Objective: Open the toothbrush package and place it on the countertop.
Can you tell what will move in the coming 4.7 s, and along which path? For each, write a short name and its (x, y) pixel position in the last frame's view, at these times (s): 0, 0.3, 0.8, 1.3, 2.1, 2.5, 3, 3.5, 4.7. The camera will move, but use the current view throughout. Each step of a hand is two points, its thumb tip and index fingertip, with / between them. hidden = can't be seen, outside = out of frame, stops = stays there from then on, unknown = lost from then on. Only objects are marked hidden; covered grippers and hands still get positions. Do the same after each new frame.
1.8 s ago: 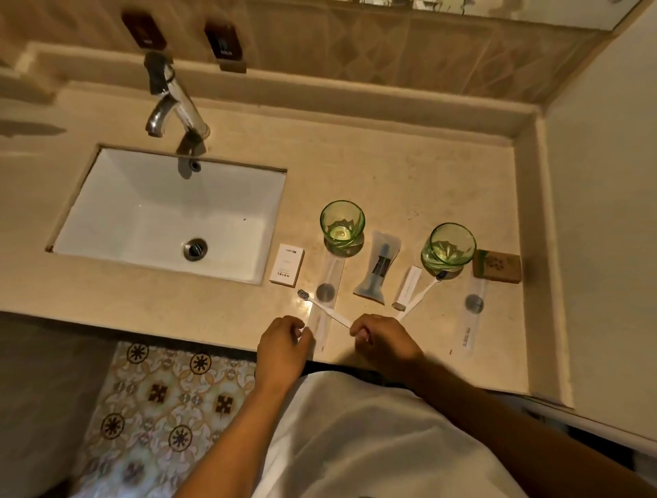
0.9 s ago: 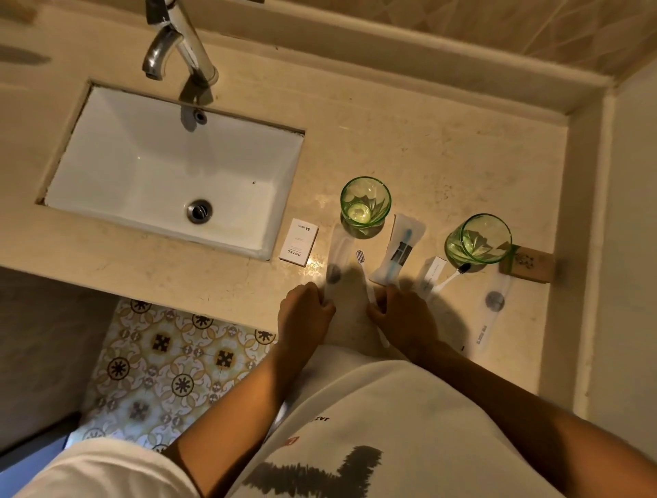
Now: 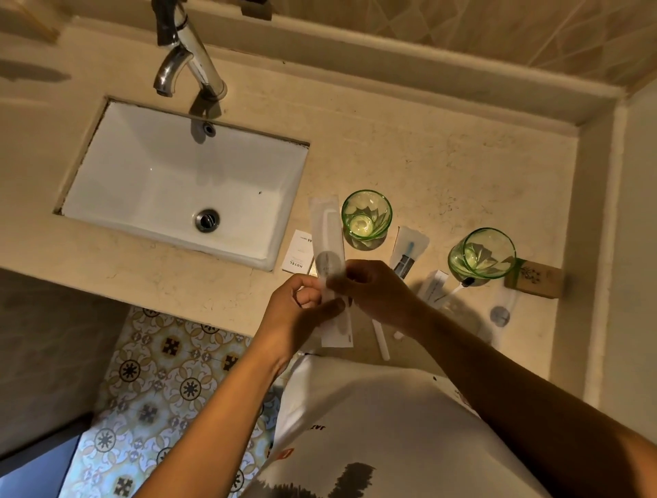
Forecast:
long translucent packet with grey dot: (331, 271) (416, 201) (534, 158) (565, 154) (557, 171) (556, 166) (568, 167) (566, 169) (564, 173)
left hand: (341, 303)/(332, 290) (411, 264)/(412, 271) (523, 193)/(503, 216) (550, 183)/(534, 202) (537, 179)/(548, 171) (533, 172)/(548, 154) (546, 171)/(560, 155) (546, 162)/(556, 150) (479, 336)/(480, 330)
right hand: (329, 275)/(338, 288) (413, 204)/(419, 232) (531, 177)/(526, 193) (557, 181)/(548, 186) (512, 218)/(528, 205) (512, 213)/(537, 200) (511, 215)/(543, 205) (511, 215)/(545, 206) (494, 344)/(506, 336)

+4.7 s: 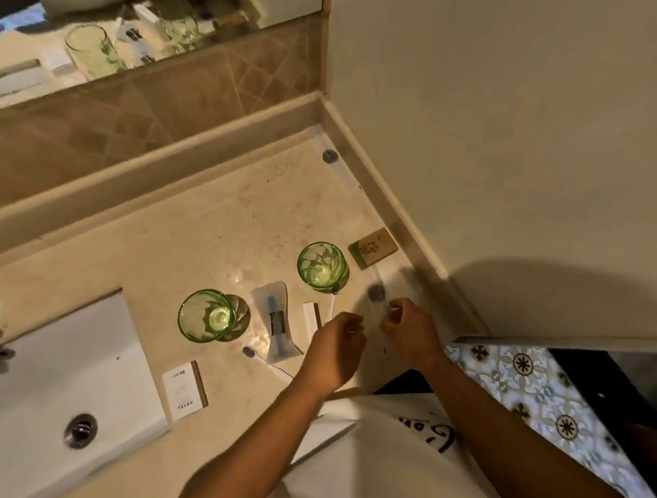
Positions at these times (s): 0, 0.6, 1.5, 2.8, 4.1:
long translucent packet with grey dot: (378, 298) (373, 311) (370, 333) (299, 196) (310, 174)
left hand: (361, 333)/(362, 324) (366, 338)/(378, 336) (364, 354)/(359, 346) (300, 198)/(305, 207) (304, 181)/(301, 162)
right hand: (384, 321)/(390, 305) (380, 320)/(381, 314) (365, 320)/(361, 329) (322, 213)/(324, 226) (322, 198)/(323, 185)

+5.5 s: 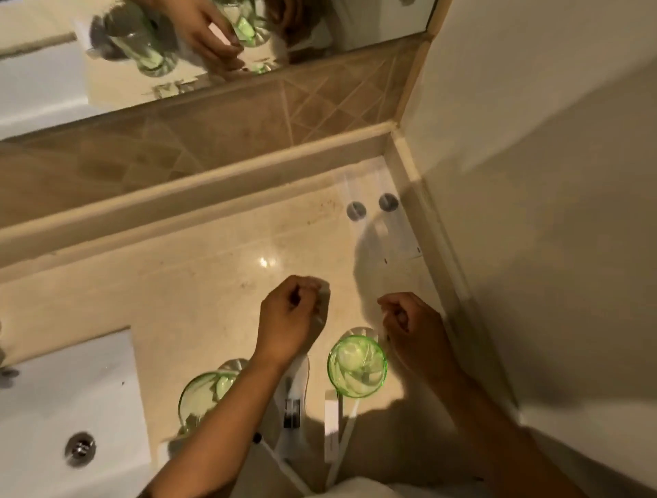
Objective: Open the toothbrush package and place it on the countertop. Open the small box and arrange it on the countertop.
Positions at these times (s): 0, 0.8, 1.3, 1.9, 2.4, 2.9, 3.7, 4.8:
small white box: (333, 426) (333, 426) (300, 450) (260, 404) (277, 293) (315, 209) (312, 194) (312, 193)
small white box: (166, 453) (166, 453) (166, 453) (166, 453) hidden hidden hidden (181, 461)
left hand: (307, 295)/(321, 297) (262, 485)/(278, 489) outside/(278, 484) (239, 441)/(231, 428) (271, 296)/(281, 287) (296, 221)/(297, 209) (303, 213)/(304, 198) (145, 485)/(141, 466)
right hand: (390, 313)/(381, 306) (343, 433)/(348, 429) (316, 470)/(321, 485) (271, 427)/(272, 405) (295, 296)/(292, 285) (329, 222)/(330, 209) (329, 199)/(329, 189) outside/(168, 491)

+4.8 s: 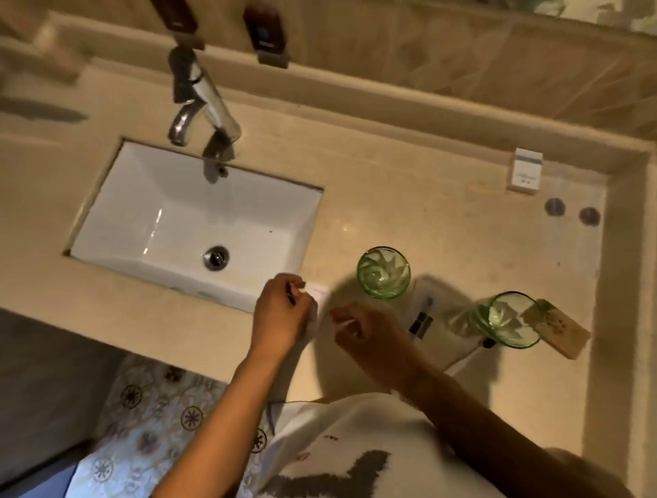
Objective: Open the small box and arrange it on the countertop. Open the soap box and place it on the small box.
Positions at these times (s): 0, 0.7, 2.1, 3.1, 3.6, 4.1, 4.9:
small white box: (312, 305) (312, 272) (476, 191) (479, 176) (492, 171) (501, 160) (509, 164)
left hand: (303, 297)/(302, 285) (294, 276)/(304, 263) (460, 175)/(481, 178) (468, 166)/(472, 158) (477, 192)/(480, 173) (481, 178)/(487, 161) (471, 183)/(473, 187)
right hand: (334, 330)/(326, 310) (309, 296)/(322, 264) (487, 199)/(501, 182) (478, 200)/(487, 186) (492, 196)/(500, 180) (494, 193)/(508, 171) (547, 231)/(554, 210)

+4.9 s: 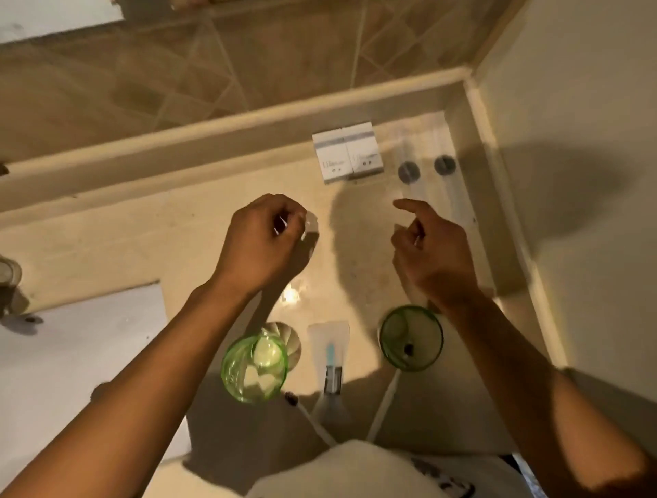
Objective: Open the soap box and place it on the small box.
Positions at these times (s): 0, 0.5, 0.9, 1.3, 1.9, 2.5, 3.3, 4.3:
brown and green soap box: (464, 293) (455, 295) (471, 310) (458, 284) (363, 178) (347, 135) (342, 138) (342, 138)
left hand: (297, 214)/(303, 214) (384, 344)/(400, 355) (412, 331)/(425, 341) (428, 275)/(431, 288) (339, 191)/(328, 172) (323, 142)/(318, 134) (311, 176)/(312, 147) (314, 288)/(336, 285)
right hand: (399, 226)/(396, 197) (456, 332)/(465, 288) (464, 338)/(486, 299) (464, 318)/(474, 271) (384, 191)/(395, 162) (367, 148)/(376, 117) (360, 160)/(381, 123) (400, 272)/(384, 261)

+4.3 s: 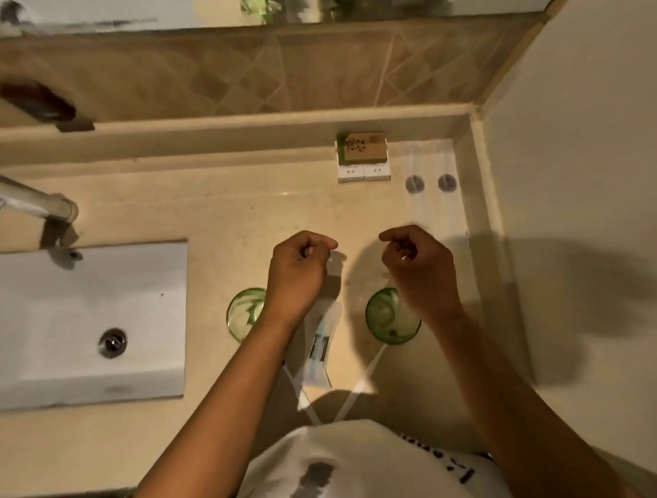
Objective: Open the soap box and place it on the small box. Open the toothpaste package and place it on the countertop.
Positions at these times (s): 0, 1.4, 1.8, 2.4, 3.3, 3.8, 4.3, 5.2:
frosted sachet with black label: (320, 346) (327, 335) (322, 318) (269, 299) (310, 203) (311, 195) (313, 195) (309, 176)
left hand: (317, 254)/(335, 252) (308, 381)/(303, 395) (266, 359)/(274, 347) (228, 283)/(226, 258) (288, 206)/(286, 193) (283, 190)/(285, 180) (305, 204)/(301, 179) (305, 202)/(301, 174)
right hand: (390, 253)/(378, 242) (305, 375)/(309, 366) (327, 336)/(327, 335) (252, 315)/(264, 306) (305, 194)/(307, 198) (316, 196)/(323, 178) (309, 205)/(312, 177) (307, 199)/(311, 165)

